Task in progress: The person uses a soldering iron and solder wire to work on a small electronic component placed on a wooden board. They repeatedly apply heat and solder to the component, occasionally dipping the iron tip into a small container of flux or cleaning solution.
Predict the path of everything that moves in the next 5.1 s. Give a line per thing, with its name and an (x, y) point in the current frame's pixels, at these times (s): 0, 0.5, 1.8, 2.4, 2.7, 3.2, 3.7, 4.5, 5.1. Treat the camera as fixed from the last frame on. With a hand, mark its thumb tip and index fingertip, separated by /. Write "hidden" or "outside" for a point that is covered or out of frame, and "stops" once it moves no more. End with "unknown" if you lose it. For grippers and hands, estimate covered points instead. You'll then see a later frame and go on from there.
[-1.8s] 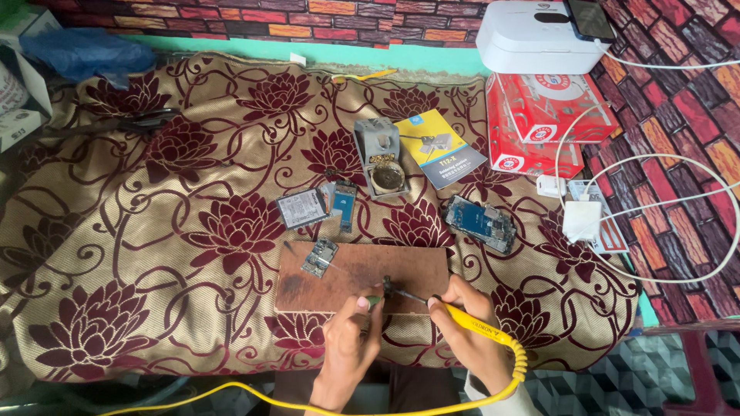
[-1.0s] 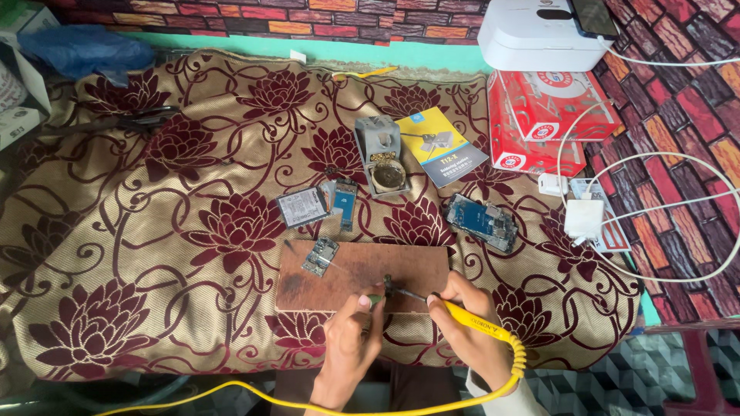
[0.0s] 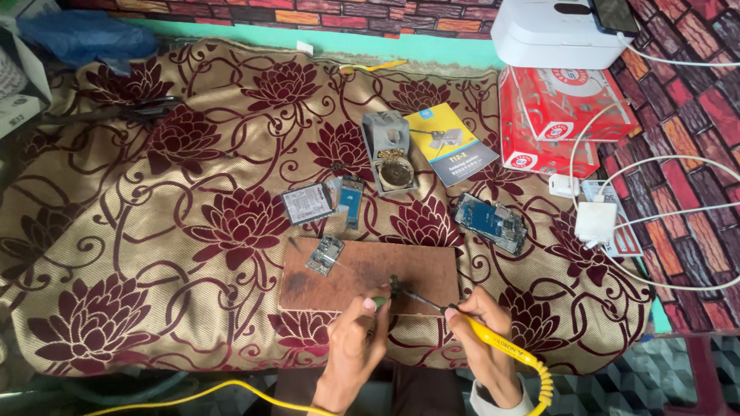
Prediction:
yellow soldering iron: (476, 328) (450, 355) (471, 344) (490, 327) (496, 326) (493, 323) (491, 324) (482, 328) (482, 329)
right hand: (450, 311)/(464, 320) (424, 337)/(439, 343) (445, 322)/(459, 332) (464, 310)/(477, 323) (469, 310)/(483, 320) (465, 308)/(481, 320) (464, 308)/(480, 319) (456, 312)/(469, 323) (456, 314)/(471, 323)

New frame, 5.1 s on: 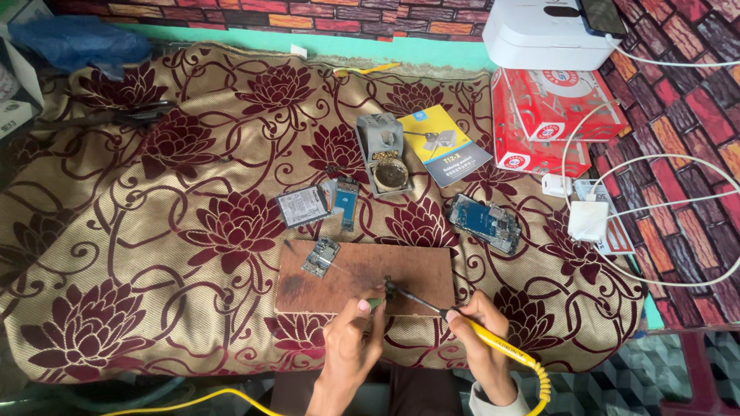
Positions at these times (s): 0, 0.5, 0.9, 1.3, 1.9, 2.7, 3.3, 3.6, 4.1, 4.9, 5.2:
yellow soldering iron: (478, 329) (476, 330) (475, 330) (478, 338) (477, 364) (481, 354) (484, 354) (488, 350) (489, 346) (508, 330) (510, 336)
small green solder wire spool: (372, 303) (371, 304) (371, 304) (371, 301) (366, 305) (349, 287) (353, 274) (358, 278) (360, 278) (378, 269) (378, 271)
left hand: (382, 305)/(366, 302) (381, 306)/(363, 301) (381, 306)/(363, 301) (380, 305)/(361, 299) (376, 308)/(355, 304) (358, 290)/(333, 293) (360, 279)/(339, 275) (365, 283)/(345, 272) (368, 284)/(345, 275) (384, 274)/(367, 267) (382, 279)/(368, 269)
right hand: (452, 315)/(466, 323) (452, 316)/(466, 325) (453, 317)/(466, 326) (455, 323)/(468, 332) (455, 349)/(465, 353) (454, 336)/(465, 344) (460, 336)/(472, 346) (464, 331)/(474, 341) (464, 327)/(475, 334) (487, 314)/(497, 321) (486, 316)/(497, 325)

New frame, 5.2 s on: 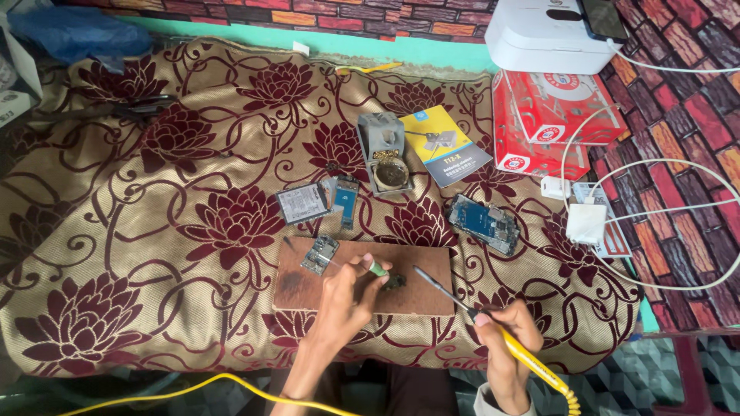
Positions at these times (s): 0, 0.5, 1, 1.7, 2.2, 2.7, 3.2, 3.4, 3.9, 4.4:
yellow soldering iron: (505, 336) (507, 339) (505, 336) (449, 199) (443, 186) (439, 185) (435, 208) (432, 205) (455, 218) (455, 218)
right hand: (482, 316)/(493, 325) (485, 319)/(496, 327) (482, 317)/(493, 326) (428, 184)/(440, 195) (426, 168)/(434, 175) (423, 168)/(432, 176) (417, 191)/(428, 200) (415, 190)/(428, 200) (437, 202)/(446, 201) (435, 202)/(436, 198)

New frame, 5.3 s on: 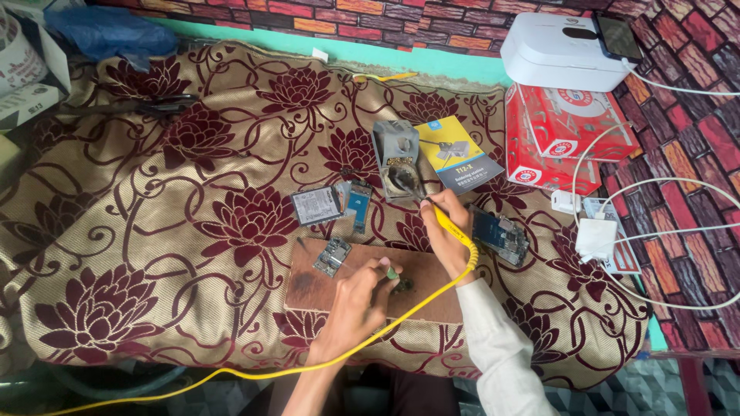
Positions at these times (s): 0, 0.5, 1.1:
yellow soldering iron: (443, 220) (489, 265) (492, 370)
right hand: (426, 203)/(430, 205) (472, 242)/(473, 241) (469, 351)/(468, 351)

